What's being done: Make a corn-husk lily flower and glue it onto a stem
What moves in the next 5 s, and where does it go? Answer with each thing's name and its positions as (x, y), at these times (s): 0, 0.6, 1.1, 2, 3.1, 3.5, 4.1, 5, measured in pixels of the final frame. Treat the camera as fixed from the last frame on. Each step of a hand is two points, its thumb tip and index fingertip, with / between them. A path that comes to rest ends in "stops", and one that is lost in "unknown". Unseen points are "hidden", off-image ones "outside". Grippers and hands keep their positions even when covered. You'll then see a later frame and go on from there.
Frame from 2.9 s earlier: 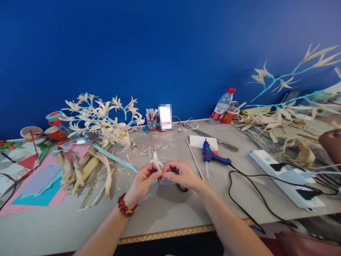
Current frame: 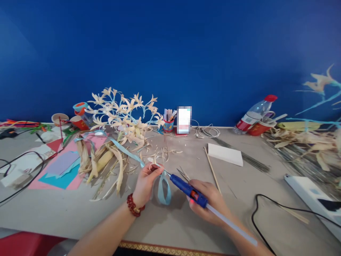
small corn-husk lily flower on a stem: (153, 162) (155, 163) (154, 163) (154, 162) (153, 162) (151, 160) (154, 163) (155, 170)
blue hot glue gun: (190, 191) (188, 192) (188, 193) (188, 193) (189, 194) (195, 186) (233, 170) (234, 170)
left hand: (162, 168)/(161, 169) (164, 169)/(162, 170) (164, 169)/(162, 171) (163, 169)/(161, 171) (161, 168)/(160, 169) (160, 167)/(156, 168) (162, 170)/(158, 170) (164, 176)/(163, 175)
right hand: (189, 198)/(190, 197) (189, 197)/(189, 196) (189, 198)/(190, 196) (189, 199)/(190, 197) (189, 199)/(192, 198) (195, 192)/(194, 186) (237, 174)/(236, 165) (171, 191)/(165, 191)

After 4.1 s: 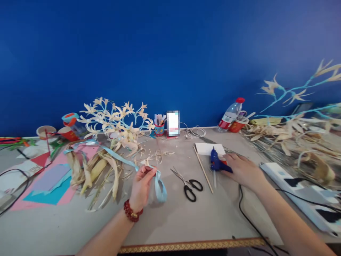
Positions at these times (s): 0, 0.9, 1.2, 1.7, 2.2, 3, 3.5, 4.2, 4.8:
small corn-husk lily flower on a stem: (148, 164) (149, 170) (149, 170) (150, 170) (152, 172) (154, 178) (152, 173) (149, 169) (148, 169)
long light-blue ribbon: (131, 164) (131, 163) (132, 162) (134, 162) (137, 163) (140, 167) (138, 166) (136, 165) (137, 163)
left hand: (155, 169)/(152, 170) (158, 174)/(157, 174) (157, 174)/(156, 174) (158, 175)/(158, 176) (161, 177)/(161, 178) (164, 181)/(164, 183) (163, 176)/(163, 179) (158, 172)/(157, 173) (157, 172)/(155, 172)
right hand: (221, 166)/(220, 158) (165, 187)/(160, 187) (165, 195)/(159, 193) (167, 189)/(161, 188) (171, 176)/(173, 177) (165, 181)/(166, 182) (165, 180)/(165, 179) (160, 179)/(163, 182) (167, 177)/(165, 183)

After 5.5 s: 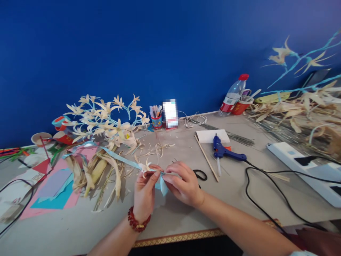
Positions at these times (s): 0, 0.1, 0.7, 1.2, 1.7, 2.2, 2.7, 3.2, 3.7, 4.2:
small corn-husk lily flower on a stem: (149, 169) (150, 170) (151, 173) (151, 175) (152, 172) (158, 163) (161, 163) (168, 157) (158, 164) (161, 177)
long light-blue ribbon: (134, 164) (134, 164) (134, 165) (134, 165) (135, 165) (135, 166) (132, 166) (124, 167) (130, 171) (138, 175)
left hand: (158, 172)/(158, 172) (159, 173)/(159, 172) (161, 176)/(162, 176) (160, 175)/(161, 175) (163, 174)/(162, 175) (162, 170)/(162, 166) (156, 164)/(156, 163) (149, 164)/(147, 159) (162, 180)/(162, 176) (167, 190)/(167, 196)
right hand: (167, 179)/(162, 180) (167, 181)/(163, 181) (171, 180)/(169, 182) (168, 180)/(167, 176) (172, 180)/(167, 177) (168, 171)/(171, 174) (171, 173)/(172, 174) (175, 169)/(175, 170) (167, 175)/(169, 177) (169, 188)/(172, 192)

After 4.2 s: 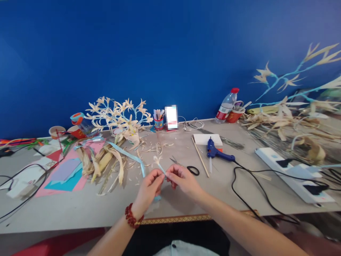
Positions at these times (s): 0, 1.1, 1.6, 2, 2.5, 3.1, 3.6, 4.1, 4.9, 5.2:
small corn-husk lily flower on a stem: (159, 164) (165, 184) (166, 189) (166, 189) (164, 188) (164, 189) stops
black-handled scissors: (186, 169) (197, 237) (183, 232) (180, 229) (179, 226) (178, 229) (178, 229) (177, 229) stops
left hand: (164, 174)/(164, 180) (169, 194)/(166, 198) (172, 203)/(168, 208) (172, 203)/(168, 207) (171, 202)/(167, 207) (170, 202)/(167, 207) stops
right hand: (166, 172)/(168, 177) (197, 239)/(203, 254) (179, 234)/(185, 246) (179, 228)/(180, 244) (179, 227)/(183, 243) (175, 229)/(182, 243) (177, 228)/(181, 242) (175, 230)/(182, 243) stops

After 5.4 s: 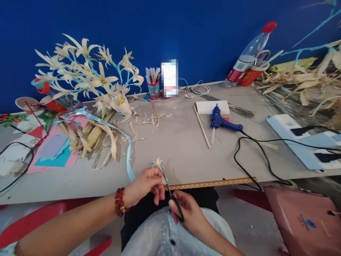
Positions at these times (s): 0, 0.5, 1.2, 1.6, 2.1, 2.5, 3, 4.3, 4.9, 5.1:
small corn-husk lily flower on a stem: (159, 165) (161, 166) (157, 172) (157, 172) (155, 152) (157, 130) (168, 136) (158, 124) stops
long light-blue ribbon: (125, 134) (125, 134) (119, 141) (121, 135) (120, 131) stops
black-handled scissors: (173, 198) (172, 198) (194, 149) (191, 148) (196, 147) stops
left hand: (166, 179)/(164, 181) (166, 177)/(163, 181) (117, 130)/(122, 124) (117, 140)/(121, 139) (133, 154)/(136, 151) (160, 133)/(160, 130) (167, 137)/(171, 137) (160, 128)/(159, 127) (162, 129)/(164, 132) (162, 129)/(162, 129)
right hand: (168, 201)/(176, 207) (168, 201)/(174, 207) (201, 155)/(204, 151) (192, 159)/(192, 155) (161, 158)/(163, 160) (162, 137)/(165, 139) (168, 141)/(168, 140) (164, 135)/(166, 138) (166, 132)/(168, 137) (166, 132)/(170, 136)

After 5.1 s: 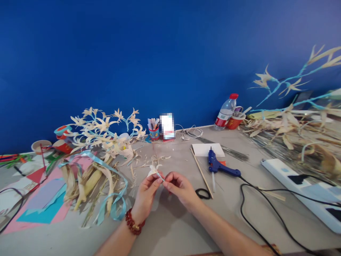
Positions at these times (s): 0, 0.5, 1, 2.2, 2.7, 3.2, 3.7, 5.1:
small corn-husk lily flower on a stem: (156, 171) (155, 173) (156, 171) (177, 155) (174, 157) stops
small corn-husk lily flower on a stem: hidden hidden hidden hidden hidden hidden (161, 168) (152, 170)
left hand: (161, 179)/(161, 177) (160, 178)/(159, 177) (161, 179)/(162, 178) (167, 184)/(168, 186) (139, 169)/(142, 168) (131, 163)/(131, 164) (163, 180)/(164, 182) (153, 174)/(151, 174)
right hand: (164, 183)/(168, 185) (163, 183)/(166, 187) (163, 183)/(166, 182) (179, 158)/(181, 159) (165, 178)/(163, 179) (167, 177)/(165, 179) (164, 177)/(162, 177) (157, 184)/(160, 189)

